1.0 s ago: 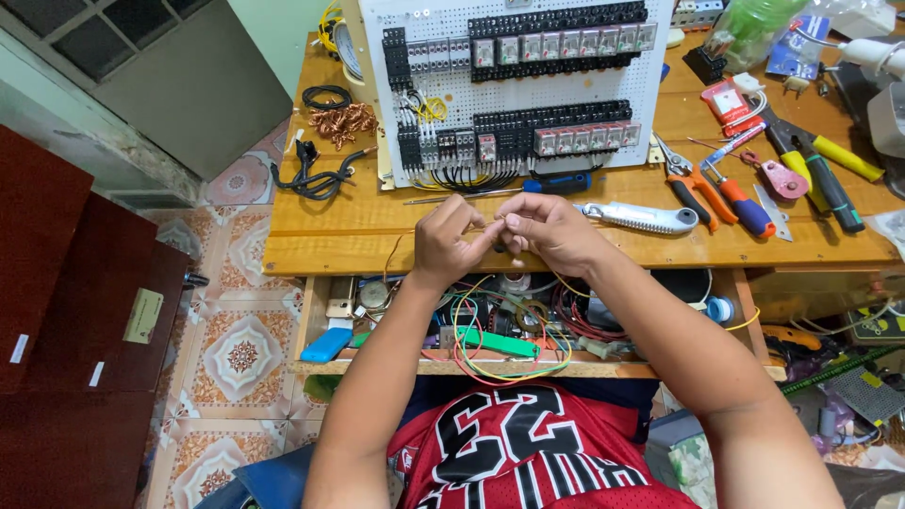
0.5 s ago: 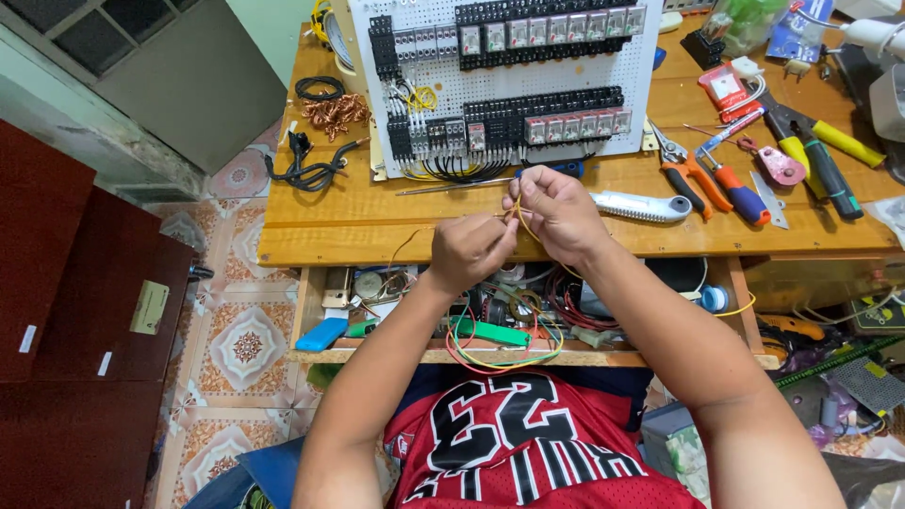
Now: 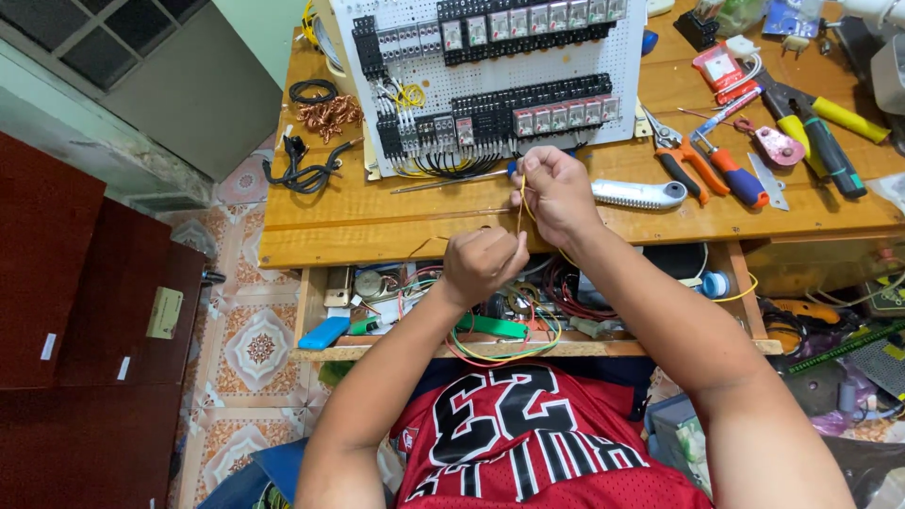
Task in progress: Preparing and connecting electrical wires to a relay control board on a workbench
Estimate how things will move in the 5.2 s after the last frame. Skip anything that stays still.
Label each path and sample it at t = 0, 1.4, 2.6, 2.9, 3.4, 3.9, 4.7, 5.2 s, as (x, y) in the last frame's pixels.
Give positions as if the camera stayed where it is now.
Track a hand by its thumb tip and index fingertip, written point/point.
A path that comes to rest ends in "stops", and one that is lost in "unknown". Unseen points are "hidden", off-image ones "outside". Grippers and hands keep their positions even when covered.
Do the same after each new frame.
long yellow wire: (529, 212) (513, 235) (517, 257) (520, 266) (517, 269) (546, 247) (522, 232) (602, 184)
left hand: (522, 234)/(505, 260) (476, 192)/(487, 184) (472, 187)/(474, 178) (468, 189)/(472, 180) (462, 190)/(471, 183) (489, 196)/(492, 183) (505, 214)/(497, 210) (451, 192)/(457, 194)
right hand: (524, 160)/(523, 166) (500, 198)/(498, 185) (486, 229)/(496, 231) (492, 236)/(498, 240) (509, 255)/(516, 262) (529, 237)/(527, 253) (560, 225)/(548, 193) (749, 186)/(761, 182)

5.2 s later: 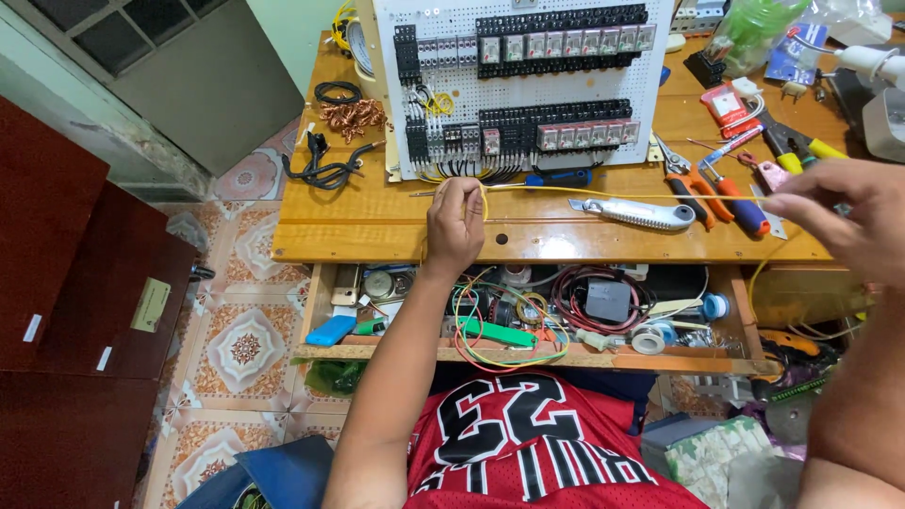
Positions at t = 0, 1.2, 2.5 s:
long yellow wire: (622, 195) (536, 203) (541, 225)
left hand: (476, 193)/(482, 196) (538, 213)/(522, 216) (525, 206)/(520, 208)
right hand: (759, 207)/(769, 204) (541, 179)/(540, 190) (534, 202)/(538, 171)

